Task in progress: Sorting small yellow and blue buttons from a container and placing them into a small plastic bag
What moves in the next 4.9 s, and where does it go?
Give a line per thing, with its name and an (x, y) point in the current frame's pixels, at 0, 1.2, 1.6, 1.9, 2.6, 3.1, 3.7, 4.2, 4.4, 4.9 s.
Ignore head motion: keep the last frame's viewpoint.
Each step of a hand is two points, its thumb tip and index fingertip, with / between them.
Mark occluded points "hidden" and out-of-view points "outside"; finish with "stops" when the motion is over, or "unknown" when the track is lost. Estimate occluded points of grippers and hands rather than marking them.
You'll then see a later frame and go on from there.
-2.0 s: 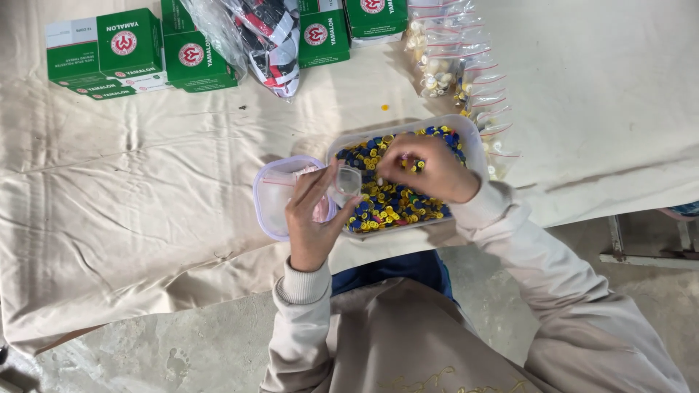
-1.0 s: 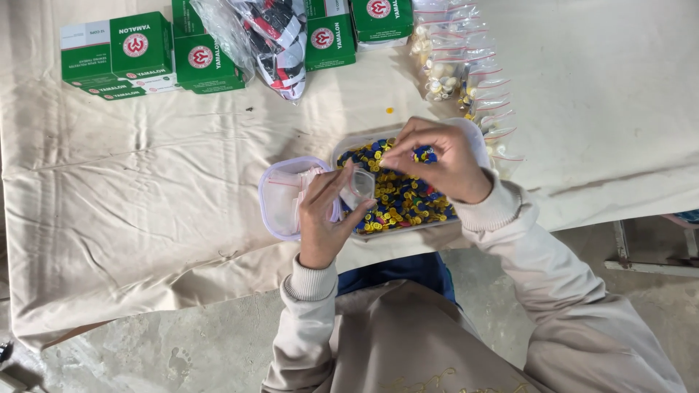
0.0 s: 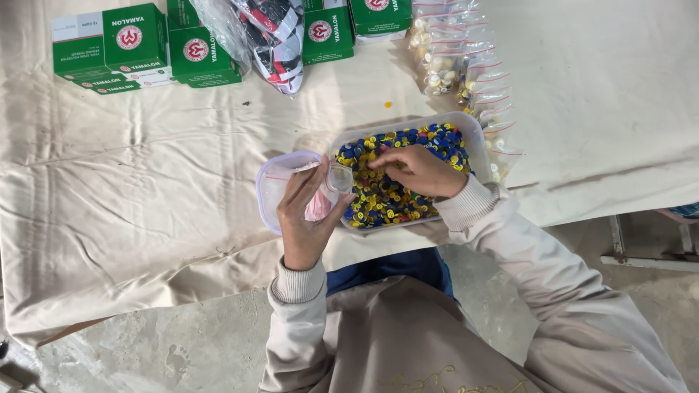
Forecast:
small white button: hidden hidden hidden hidden (360, 186) (384, 166) hidden hidden hidden hidden
left hand: (351, 193)/(324, 156) (349, 191)/(323, 153) (359, 189)/(335, 153) (349, 189)/(322, 152) (349, 189)/(323, 154) (363, 189)/(340, 153) (355, 190)/(331, 153) stops
right hand: (386, 169)/(368, 167) (369, 211)/(372, 204) (352, 179)/(345, 150) (356, 190)/(354, 188) (362, 185)/(360, 186) (384, 168)/(383, 164) (419, 211)/(415, 217) (375, 220)/(367, 221) (371, 205)/(365, 206) (374, 211)/(372, 209)

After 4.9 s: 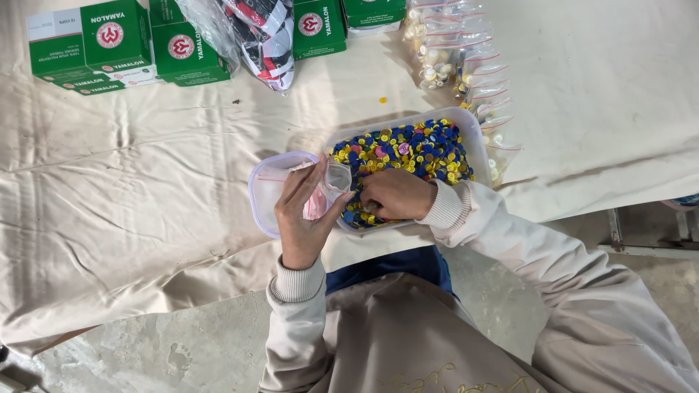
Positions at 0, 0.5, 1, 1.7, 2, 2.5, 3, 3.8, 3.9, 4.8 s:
small clear plastic bag: (339, 179) (351, 180) (352, 179) (362, 183) (357, 183) (354, 180) (354, 181) (364, 185) (373, 187) (351, 182)
left hand: (349, 191)/(323, 155) (363, 191)/(338, 154) (364, 192)/(339, 153) (374, 196)/(353, 157) (371, 194)/(348, 156) (366, 193)/(342, 155) (366, 194)/(344, 156) (376, 197)/(356, 159) (384, 198)/(366, 161) (363, 192)/(339, 155)
right hand: (370, 210)/(368, 208) (383, 168)/(375, 163) (392, 193)/(388, 194) (389, 175)/(391, 163) (394, 173)/(393, 171) (405, 205)/(400, 199) (396, 207)/(404, 198) (404, 183)/(405, 176) (404, 178)/(405, 168) (391, 165)/(368, 160)

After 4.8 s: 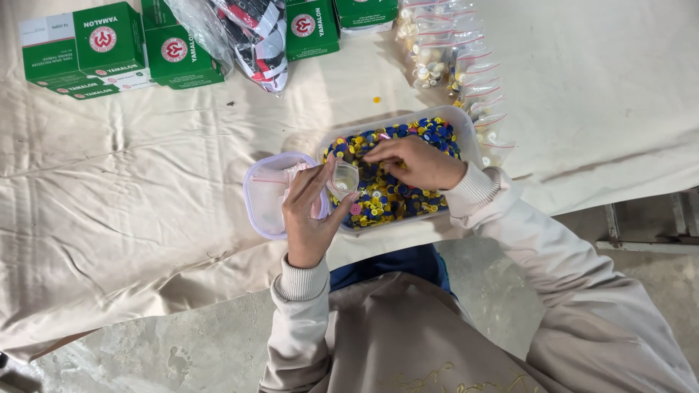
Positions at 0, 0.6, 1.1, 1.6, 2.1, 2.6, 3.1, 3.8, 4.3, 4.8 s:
small clear plastic bag: (344, 181) (345, 180) (359, 182) (350, 182) (348, 181) (354, 180) (351, 183) (373, 180) (357, 178) (356, 179)
small pale button: hidden hidden hidden hidden hidden hidden (402, 181) (403, 157) hidden hidden
left hand: (356, 191)/(331, 154) (356, 192)/(332, 154) (372, 194)/(349, 156) (362, 193)/(339, 156) (361, 192)/(337, 155) (366, 193)/(343, 155) (363, 195)/(341, 158) (383, 191)/(367, 156) (369, 190)/(348, 155) (368, 191)/(347, 154)
right hand: (385, 164)/(362, 160) (379, 186)/(381, 185) (380, 166)/(374, 150) (385, 193)/(385, 194) (379, 189)/(385, 187) (392, 205)/(403, 202) (407, 189)/(404, 180) (397, 167)/(395, 159) (385, 182)/(380, 175) (381, 186)/(384, 178)

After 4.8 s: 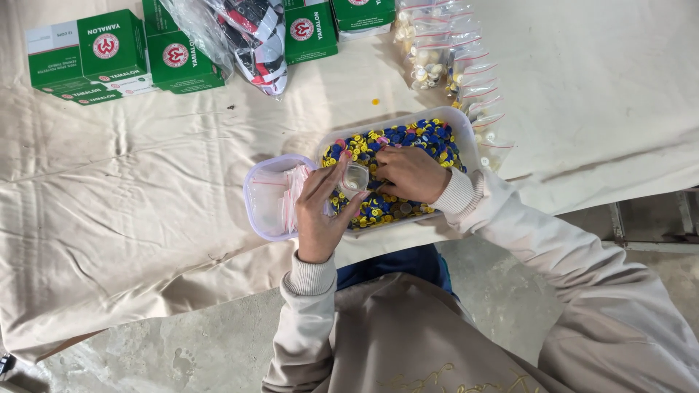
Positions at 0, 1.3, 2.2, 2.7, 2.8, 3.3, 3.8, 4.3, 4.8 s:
right hand: (380, 187)/(383, 180) (390, 210)/(388, 204) (392, 203)/(383, 212) (388, 197)/(390, 192) (390, 197)/(390, 191) (391, 197)/(404, 190) (393, 198)/(393, 192) (396, 197)/(396, 195) (391, 206)/(391, 198)

